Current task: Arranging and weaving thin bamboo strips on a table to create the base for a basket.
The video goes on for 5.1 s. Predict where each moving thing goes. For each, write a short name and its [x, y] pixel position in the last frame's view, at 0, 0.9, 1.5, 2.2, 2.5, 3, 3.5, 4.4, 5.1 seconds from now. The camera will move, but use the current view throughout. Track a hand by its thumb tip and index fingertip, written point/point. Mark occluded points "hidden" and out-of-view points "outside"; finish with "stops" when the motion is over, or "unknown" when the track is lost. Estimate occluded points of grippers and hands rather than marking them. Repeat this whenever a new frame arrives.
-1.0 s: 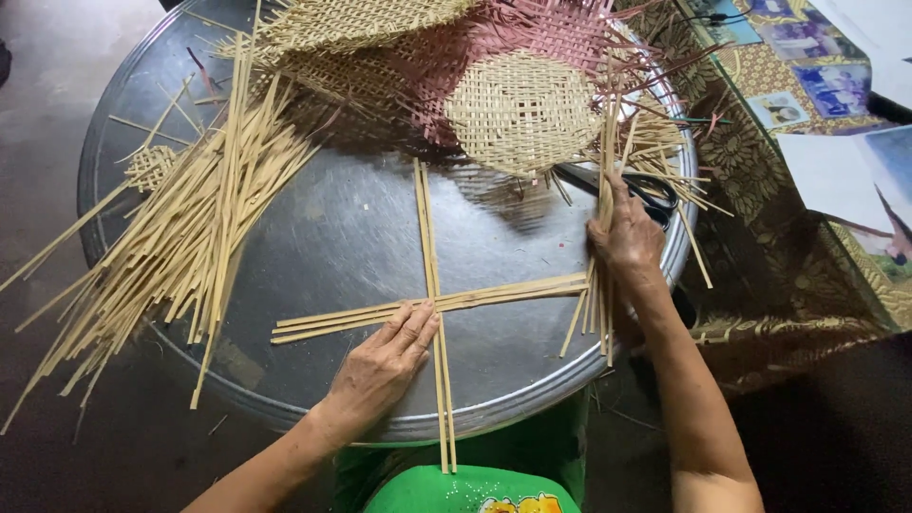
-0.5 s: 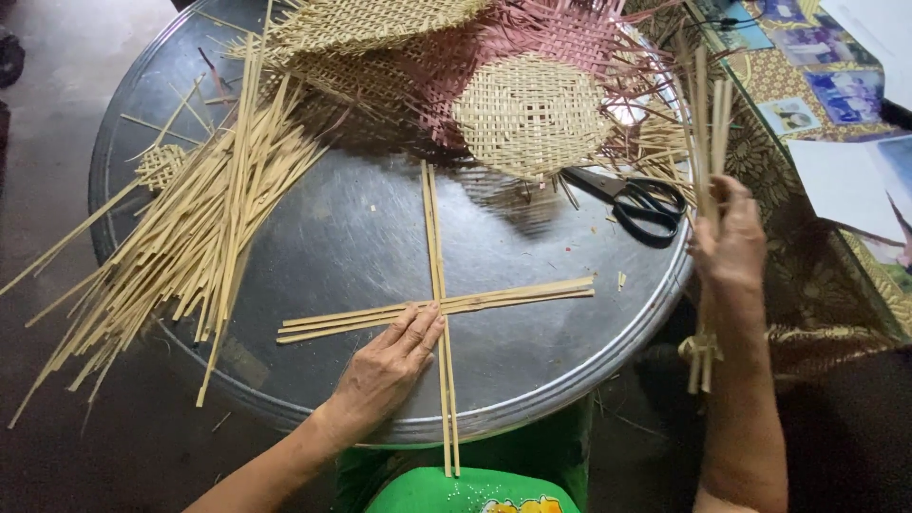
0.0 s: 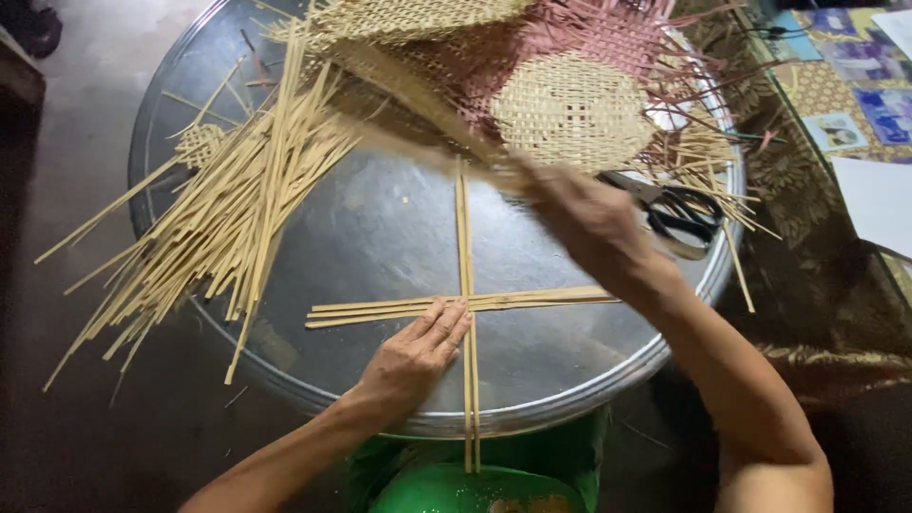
bundle of bamboo strips: [492, 164] [268, 272] stops
thin bamboo strip: hidden [365, 172] [459, 173] [478, 171] [478, 165] [476, 146] [474, 146] [472, 263] [463, 275]
left hand: [453, 347]/[469, 315] [446, 348]/[451, 338] [455, 346]/[468, 316] [447, 345]/[467, 320] [453, 349]/[467, 316] [455, 345]/[466, 315] [453, 350]/[469, 319] [454, 349]/[470, 316] [455, 349]/[464, 323]
right hand: [535, 197]/[523, 162] [317, 208]/[308, 203] [485, 201]/[455, 194] [506, 186]/[483, 183] [472, 164]/[473, 174] [484, 159]/[475, 153] [467, 154]/[446, 139] [476, 265]/[474, 255] [456, 293]/[435, 272]

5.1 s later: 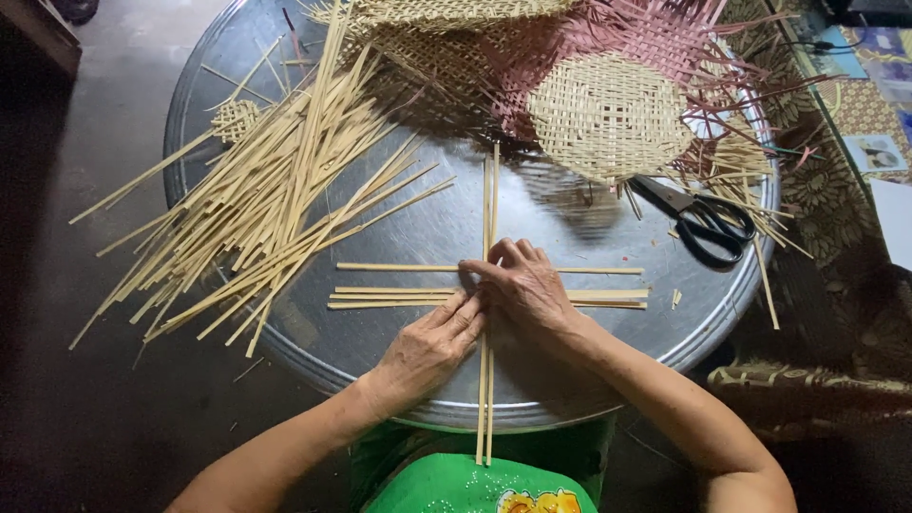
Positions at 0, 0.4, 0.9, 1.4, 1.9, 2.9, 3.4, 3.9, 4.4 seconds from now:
thin bamboo strip: [489, 268] [489, 274] [489, 280] stops
right hand: [481, 285]/[462, 262] [482, 290]/[457, 269] [485, 297]/[457, 278] [484, 298]/[461, 284] [499, 303]/[479, 277] [492, 302]/[486, 291] [497, 303]/[484, 286] [494, 302]/[483, 291] [490, 304]/[474, 282]

